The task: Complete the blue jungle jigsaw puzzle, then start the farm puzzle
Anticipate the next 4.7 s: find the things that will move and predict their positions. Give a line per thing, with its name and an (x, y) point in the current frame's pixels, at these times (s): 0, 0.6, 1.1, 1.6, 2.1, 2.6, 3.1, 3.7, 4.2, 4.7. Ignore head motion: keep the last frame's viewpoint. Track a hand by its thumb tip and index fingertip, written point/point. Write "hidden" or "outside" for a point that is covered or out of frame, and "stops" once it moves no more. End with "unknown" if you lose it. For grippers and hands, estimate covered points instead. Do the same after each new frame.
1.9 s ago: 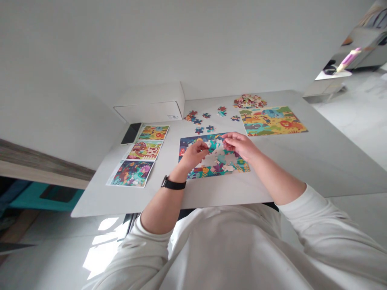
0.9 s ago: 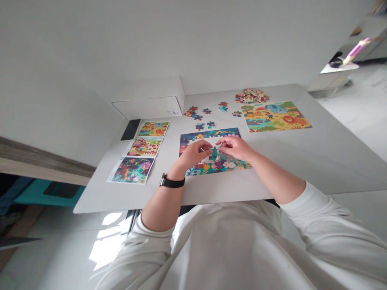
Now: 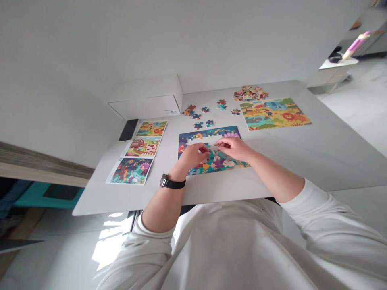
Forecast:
teal and white puzzle piece: (214, 148) (215, 151) (215, 155) (213, 158) stops
turquoise puzzle piece: (222, 106) (222, 106) (222, 106) (222, 106) (222, 106) (222, 106) (222, 106) (222, 106) (221, 107) (212, 113)
left hand: (208, 154)/(207, 154) (211, 157)/(211, 153) (212, 158)/(213, 154) (202, 150)/(204, 144) (200, 151)/(205, 146) (199, 150)/(203, 144) (192, 134)/(196, 130) (180, 132)/(183, 129) stops
right hand: (217, 149)/(214, 148) (220, 151)/(214, 150) (220, 156)/(216, 156) (218, 158)/(215, 157) (218, 158)/(215, 158) (218, 156)/(214, 158) (225, 142)/(221, 143) (237, 112)/(235, 110) (221, 111)/(226, 109) (214, 115)/(217, 111)

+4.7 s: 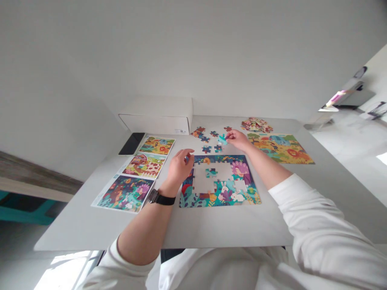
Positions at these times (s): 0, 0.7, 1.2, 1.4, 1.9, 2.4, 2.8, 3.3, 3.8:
turquoise puzzle piece: (223, 139) (243, 170) (243, 178) (243, 181) stops
left hand: (191, 156)/(193, 152) (197, 162)/(200, 158) (201, 164)/(202, 161) (202, 165)/(203, 161) (228, 191)/(231, 181) (229, 198)/(236, 188) (228, 198)/(236, 189) (232, 201)/(236, 189) (232, 202)/(235, 189)
right hand: (224, 141)/(227, 138) (245, 169)/(246, 164) (243, 177)/(244, 173) (243, 180)/(244, 175) (242, 183)/(243, 178) (242, 183)/(243, 181) (243, 184)/(242, 182) (242, 183)/(236, 180) (244, 185)/(237, 183)

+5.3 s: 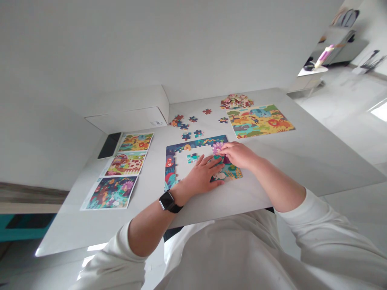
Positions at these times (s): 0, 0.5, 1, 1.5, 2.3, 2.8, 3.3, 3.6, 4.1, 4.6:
dark blue and orange puzzle piece: (224, 120) (224, 120) (224, 120) (224, 120) (224, 120) (224, 120) (224, 120) (223, 120) (221, 124) (214, 130)
left hand: (223, 182)/(224, 167) (218, 183)/(222, 167) (208, 175)/(211, 162) (188, 159)/(190, 150) (186, 162)/(188, 153) (168, 158)/(173, 149) (159, 157)/(164, 147) (162, 157)/(165, 147) (182, 162)/(189, 161) (189, 163)/(195, 161)
right hand: (227, 154)/(217, 155) (225, 163)/(216, 155) (228, 156)/(226, 157) (226, 158)/(226, 159) (230, 143)/(226, 140) (234, 124)/(231, 120) (225, 122)/(222, 118) (225, 123)/(223, 118) (222, 127)/(221, 123) (216, 133)/(217, 127)

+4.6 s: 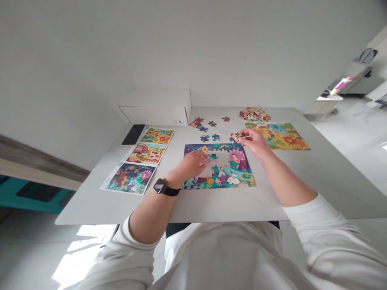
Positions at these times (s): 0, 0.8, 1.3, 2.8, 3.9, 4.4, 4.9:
dark blue and orange puzzle piece: (236, 137) (216, 158) (218, 159) (215, 160) (198, 157) (204, 159) (205, 159)
left hand: (205, 163)/(210, 162) (212, 156)/(207, 156) (214, 157)/(209, 157) (210, 167)/(214, 154) (198, 161)/(200, 154) (201, 164)/(203, 156) (202, 163)/(204, 157)
right hand: (237, 139)/(238, 135) (219, 161)/(222, 158) (219, 162)/(218, 157) (218, 165)/(216, 159) (214, 169)/(212, 163) (217, 169)/(215, 164) (218, 169)/(215, 165)

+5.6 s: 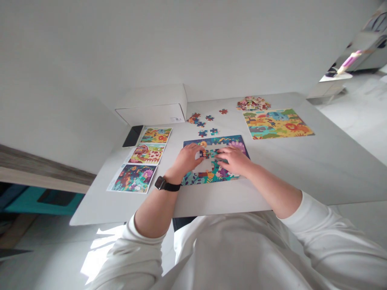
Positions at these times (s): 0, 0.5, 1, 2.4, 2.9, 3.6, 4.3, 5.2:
teal puzzle piece with dark markings: (213, 153) (213, 153) (214, 153) (215, 152) (217, 152) (219, 149) (218, 150) (227, 130)
right hand: (218, 163)/(214, 159) (218, 163)/(215, 159) (217, 163)/(215, 159) (219, 156)/(215, 149) (222, 156)/(214, 148) (221, 148)/(216, 143) (222, 154)/(218, 143) (232, 136)/(229, 126)

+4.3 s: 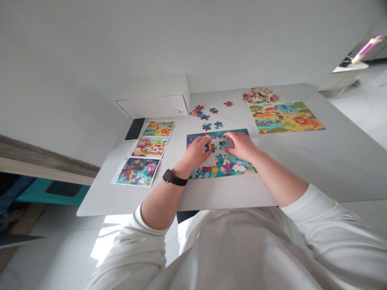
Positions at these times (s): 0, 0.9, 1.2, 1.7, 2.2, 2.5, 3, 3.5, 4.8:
teal puzzle piece with dark markings: (223, 143) (234, 123) stops
red, orange and blue puzzle piece: (200, 114) (200, 114) (200, 114) (200, 114) (199, 114) (204, 115) (213, 155) (210, 156) (206, 142)
left hand: (209, 151)/(212, 142) (208, 152)/(210, 143) (208, 152)/(210, 142) (208, 152)/(210, 143) (212, 152)/(212, 143) (209, 146)/(210, 141) (199, 136)/(201, 138) (207, 156)/(208, 154) (199, 142)/(201, 141)
right hand: (227, 149)/(222, 136) (238, 129)/(235, 119) (237, 124)/(234, 117) (216, 115)/(215, 113) (199, 118)/(199, 116) (204, 118)/(202, 115) (219, 158)/(214, 155) (217, 165)/(213, 161) (210, 117)/(207, 114)

